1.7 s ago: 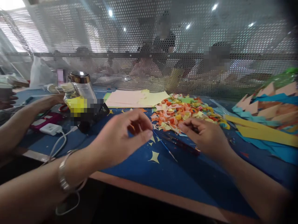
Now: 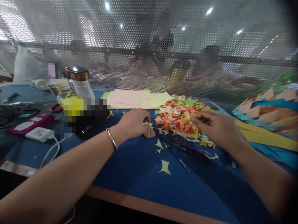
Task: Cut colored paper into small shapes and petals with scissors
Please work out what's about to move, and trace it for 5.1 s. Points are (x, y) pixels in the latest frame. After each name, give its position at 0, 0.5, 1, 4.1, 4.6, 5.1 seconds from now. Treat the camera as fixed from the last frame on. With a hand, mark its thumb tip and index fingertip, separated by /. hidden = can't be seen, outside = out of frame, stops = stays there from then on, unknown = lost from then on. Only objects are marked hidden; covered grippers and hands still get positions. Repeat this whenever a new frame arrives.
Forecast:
round brown cardboard template: (149, 132) (152, 132) (143, 140) stops
thin blue paintbrush: (177, 157) (177, 157) (177, 157) (183, 123) (202, 195) (206, 198)
left hand: (146, 126)/(148, 124) (153, 140)/(146, 129) (148, 131)/(148, 125) (171, 123)/(172, 125) (192, 185)/(190, 184) (195, 191)/(198, 185)
right hand: (190, 120)/(195, 125) (181, 143)/(186, 148) (182, 146)/(189, 149) (171, 144)/(172, 145) (173, 128)/(174, 129) (161, 121)/(160, 123)

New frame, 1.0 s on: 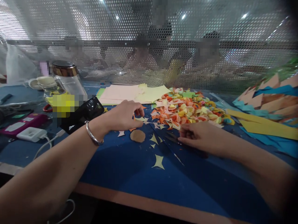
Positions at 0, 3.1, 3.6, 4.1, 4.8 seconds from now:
thin blue paintbrush: (172, 152) (175, 117) (196, 189) (200, 191) (200, 190)
left hand: (142, 127)/(142, 121) (162, 117)/(164, 120) (185, 180)/(184, 178) (188, 185)/(192, 179) (188, 185)/(192, 177)
right hand: (178, 140)/(185, 143) (166, 139)/(167, 139) (168, 122)/(170, 124) (156, 116)/(155, 118) (163, 109)/(163, 112)

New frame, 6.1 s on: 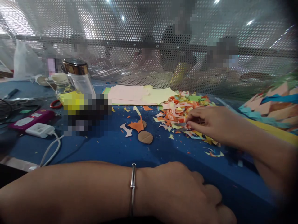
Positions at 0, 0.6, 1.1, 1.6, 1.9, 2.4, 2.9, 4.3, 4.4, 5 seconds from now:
pale pink paper sheet: (128, 93) (128, 93) (128, 93) (128, 93) (128, 93) (128, 93) (127, 93) (192, 90) (190, 90) (153, 60)
thin blue paintbrush: hidden hidden (211, 187) (193, 168) (186, 160) stops
left hand: (224, 221)/(207, 213) (215, 209)/(208, 206) (201, 167)/(205, 172) (180, 150)/(183, 152) (159, 127)/(163, 129) (135, 102)/(137, 97) (135, 91)/(136, 92) (212, 150)/(198, 132) unknown
right hand: (189, 121)/(192, 126) (186, 127)/(188, 131) (195, 136)/(198, 140) (189, 141)/(195, 148) (190, 142)/(195, 150) (189, 143)/(193, 147) (189, 143)/(192, 147) (201, 118)/(226, 131) (197, 119)/(213, 130) (148, 142)/(146, 134)

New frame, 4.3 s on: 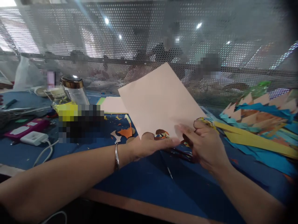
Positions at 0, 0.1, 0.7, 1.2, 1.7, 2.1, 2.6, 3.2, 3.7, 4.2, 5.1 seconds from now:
round brown cardboard template: hidden hidden (133, 142) (156, 123) (155, 130) (156, 131) (153, 129) (152, 122) (150, 120) (149, 117) (154, 121)
pale pink paper sheet: (161, 103) (160, 102) (129, 81) (145, 94) (148, 99) (149, 100) (141, 110) (138, 106) (134, 103) (131, 103) (131, 107)
small dark scissors: (179, 154) (179, 154) (179, 154) (179, 154) (179, 154) (179, 154) (179, 154) (174, 148) (175, 139) (168, 131) (171, 131)
right hand: (176, 125)/(198, 136) (173, 125)/(188, 135) (136, 148)/(136, 141) (160, 130)/(160, 120) (161, 134)/(155, 125) (161, 135)/(155, 126) (163, 132)/(159, 123) (172, 149)/(174, 149) (169, 137)/(176, 142) (164, 125)/(168, 134) (165, 122)/(169, 133)

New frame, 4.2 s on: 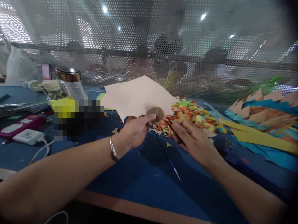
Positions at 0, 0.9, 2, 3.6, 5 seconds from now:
round brown cardboard template: (155, 114) (162, 119) (167, 119) (167, 121) hidden
pale pink paper sheet: (139, 98) (140, 103) (146, 98) (145, 97) hidden
small dark scissors: (175, 129) (178, 129) (183, 129) (182, 129) (180, 132)
left hand: (161, 114)/(156, 114) (169, 117)/(165, 117) (176, 119)/(170, 108) (174, 120)/(170, 118) unknown
right hand: (172, 123)/(174, 132) (173, 120)/(176, 132) (179, 119)/(184, 134) (177, 121)/(182, 134) (174, 122)/(182, 138)

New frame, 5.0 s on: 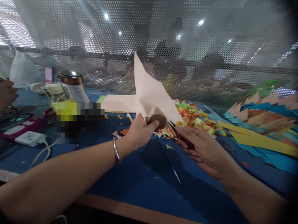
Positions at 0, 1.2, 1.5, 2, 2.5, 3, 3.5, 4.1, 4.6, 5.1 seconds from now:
round brown cardboard template: hidden (165, 126) (165, 126) (160, 121) (165, 127) (166, 129) (166, 129) (166, 133) (163, 131) (167, 135)
pale pink paper sheet: hidden (168, 107) (168, 106) (169, 102) (164, 111) (172, 113) (170, 113) (171, 114) (168, 115) (171, 112)
right hand: (174, 125)/(181, 140) (175, 124)/(181, 140) (176, 124)/(182, 139) (176, 124)/(180, 140) (176, 125)/(180, 141) (176, 125)/(181, 141) (175, 127)/(176, 139) (173, 131)/(179, 142) (178, 130)/(181, 140) (169, 135)/(172, 135)

